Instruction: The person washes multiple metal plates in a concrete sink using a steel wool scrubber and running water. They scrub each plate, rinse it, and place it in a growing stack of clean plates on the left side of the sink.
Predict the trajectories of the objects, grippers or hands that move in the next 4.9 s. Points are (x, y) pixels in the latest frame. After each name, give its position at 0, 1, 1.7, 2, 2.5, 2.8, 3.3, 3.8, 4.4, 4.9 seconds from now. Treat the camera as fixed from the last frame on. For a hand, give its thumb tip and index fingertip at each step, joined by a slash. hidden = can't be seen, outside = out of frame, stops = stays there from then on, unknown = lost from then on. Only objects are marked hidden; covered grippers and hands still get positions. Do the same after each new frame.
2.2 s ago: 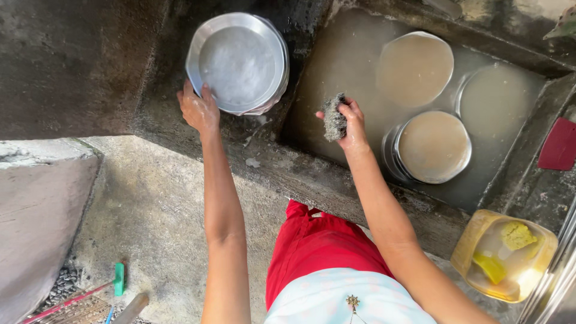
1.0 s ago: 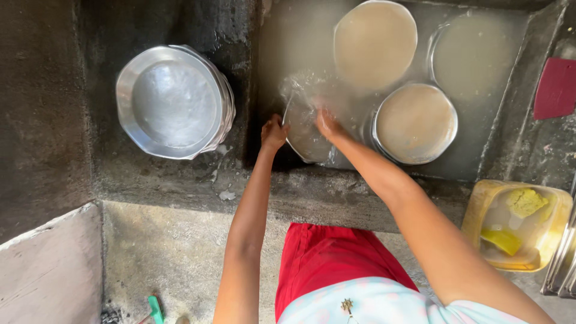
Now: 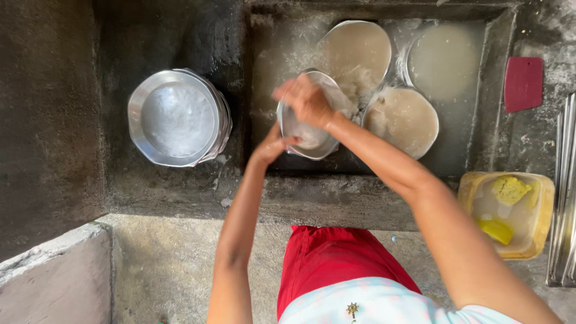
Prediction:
steel wool scrubber: hidden hidden (294, 97) (301, 88) (305, 52) (307, 83) (281, 118) (390, 117) (366, 121) (348, 124)
round metal plate: (311, 115) (310, 111) (303, 109) (303, 107) (301, 102) (227, 85) (165, 103) stops
round metal plate: (401, 123) (401, 123) (401, 123) (401, 123) (401, 123) (401, 123) (401, 123) (408, 114) (393, 116) (379, 106)
left hand: (297, 135)/(288, 109) (292, 138)/(288, 122) (286, 136)/(285, 123) (285, 127)/(284, 119) (279, 131)/(273, 103) (202, 126)/(183, 109) (140, 132)/(113, 127) (360, 124)/(355, 110) (350, 122)/(346, 114) (333, 92)/(339, 100)
right hand: (295, 93)/(279, 87) (295, 91)/(293, 81) (300, 101)/(298, 87) (299, 96)/(300, 82) (309, 66)/(303, 59) (300, 78)/(311, 62) (277, 109)/(281, 97) (386, 112)/(398, 104) (363, 117)/(363, 106) (358, 122)/(356, 112)

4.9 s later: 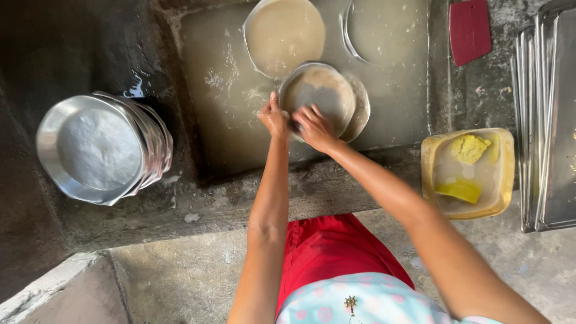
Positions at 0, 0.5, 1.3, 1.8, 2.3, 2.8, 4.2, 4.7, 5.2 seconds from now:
steel wool scrubber: (295, 124) (306, 131) (274, 130) (255, 130) (251, 130) (250, 67) (169, 171) (204, 120) (360, 101)
round metal plate: (317, 101) (316, 105) (280, 113) (236, 119) (232, 119) (220, 102) (95, 229) (166, 174) (162, 180)
left hand: (274, 93)/(283, 99) (272, 97)/(278, 101) (251, 118)/(250, 97) (213, 132)/(210, 125) (202, 128)/(201, 122) (204, 116)/(188, 98) (88, 288)/(97, 278) (145, 214)/(138, 217) (319, 128)/(314, 124)
right hand: (305, 119)/(299, 110) (311, 130)/(302, 124) (268, 90)/(249, 75) (257, 129)/(257, 116) (257, 130)/(244, 127) (243, 74)/(243, 58) (164, 160)/(153, 163) (209, 108)/(200, 105) (360, 105)/(368, 91)

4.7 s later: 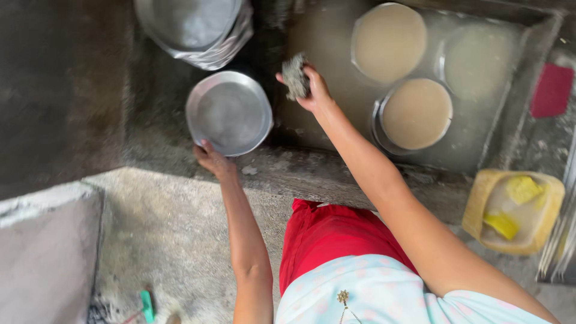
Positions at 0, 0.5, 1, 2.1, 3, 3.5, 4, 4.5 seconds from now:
steel wool scrubber: (294, 76) (433, 119) hidden hidden hidden hidden hidden (356, 94)
round metal plate: (417, 113) (431, 113) (419, 120) (371, 104) (338, 106) (423, 109) (425, 102) (376, 69)
left hand: (204, 140)/(192, 140) (388, 128)/(383, 124) (383, 134)/(378, 114) (342, 119)/(341, 100) (315, 127)/(312, 116) (387, 118)/(388, 98) (386, 122)/(390, 105) (351, 112)/(351, 96)
right hand: (305, 68)/(298, 62) (431, 123)/(446, 113) (423, 106)/(433, 98) (378, 77)/(376, 60) (345, 81)/(339, 70) (414, 78)/(406, 71) (456, 84)/(483, 58) (366, 97)/(367, 85)

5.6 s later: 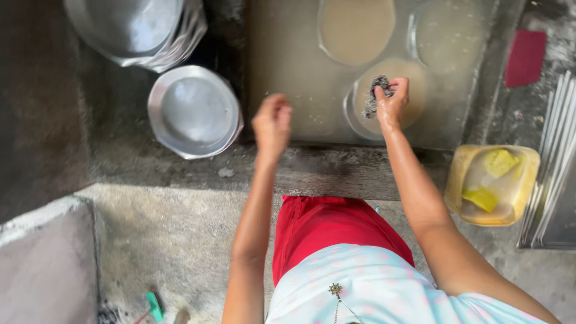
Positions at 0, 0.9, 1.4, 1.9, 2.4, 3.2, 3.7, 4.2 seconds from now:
steel wool scrubber: (376, 95) hidden hidden hidden (289, 72) (307, 52) (250, 96) (306, 102)
round metal plate: (390, 97) (375, 106) (356, 100) (314, 91) (294, 96) (283, 72) (257, 70) (187, 111)
left hand: (282, 109)/(277, 97) (347, 123)/(346, 101) (326, 119)/(320, 97) (289, 107)/(292, 88) (281, 124)/(278, 110) (266, 110)/(262, 81) (247, 113)/(230, 95) (160, 139)/(138, 137)
right hand: (375, 90)/(388, 82) (379, 85)/(387, 74) (350, 67)/(354, 49) (310, 59)/(297, 45) (287, 78)/(291, 65) (304, 62)/(299, 53) (254, 93)/(247, 85) (304, 91)/(307, 81)

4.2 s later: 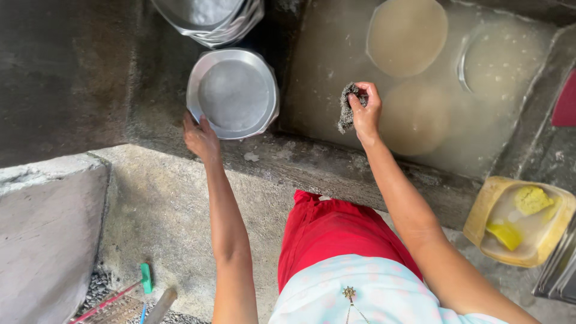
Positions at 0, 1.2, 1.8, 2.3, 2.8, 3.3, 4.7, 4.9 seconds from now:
steel wool scrubber: (348, 106) (424, 106) hidden hidden (383, 62) (321, 117) (322, 116) (314, 113)
round metal plate: (231, 94) (210, 99) (210, 99) (210, 99) (210, 99) (210, 99) (210, 99) hidden
round metal plate: (414, 119) (415, 125) (414, 119) (397, 105) (348, 88) (331, 88) (249, 73) (227, 88)
left hand: (203, 115)/(183, 109) (372, 125)/(369, 117) (379, 129)/(382, 106) (366, 115)/(372, 90) (325, 113)/(322, 91) (313, 117)/(315, 103) (231, 105)/(207, 103) (204, 116)/(187, 109)
right hand: (349, 95)/(355, 86) (422, 109)/(432, 100) (418, 97)/(418, 76) (401, 82)/(392, 69) (378, 75)/(390, 50) (326, 112)/(324, 103) (320, 106)/(321, 93) (313, 102)/(313, 90)

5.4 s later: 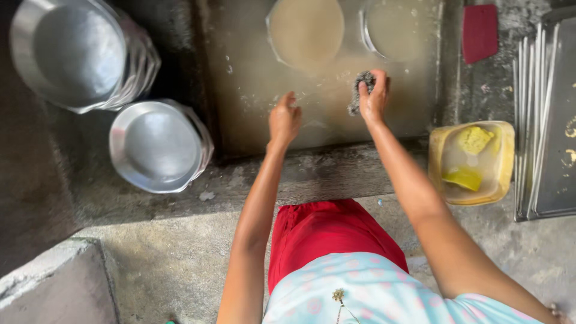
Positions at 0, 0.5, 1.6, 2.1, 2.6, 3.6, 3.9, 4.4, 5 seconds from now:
steel wool scrubber: (361, 92) hidden (326, 51) (287, 91) (263, 123) (262, 114) (204, 150) (313, 99) hidden
round metal plate: hidden hidden (315, 88) (264, 101) (253, 101) (190, 91) (139, 145) (150, 153) (150, 153)
left hand: (294, 107)/(289, 92) (323, 102)/(319, 97) (302, 121)/(296, 90) (254, 128)/(242, 103) (248, 131)/(249, 117) (199, 138)/(176, 131) (149, 183)/(144, 183) (254, 120)/(245, 109) (323, 115)/(319, 114)
right hand: (357, 87)/(366, 73) (340, 102)/(335, 91) (329, 56)/(322, 33) (287, 90)/(289, 65) (269, 120)/(256, 112) (254, 107)/(252, 103) (193, 144)/(190, 137) (310, 95)/(317, 81) (337, 95)/(342, 83)

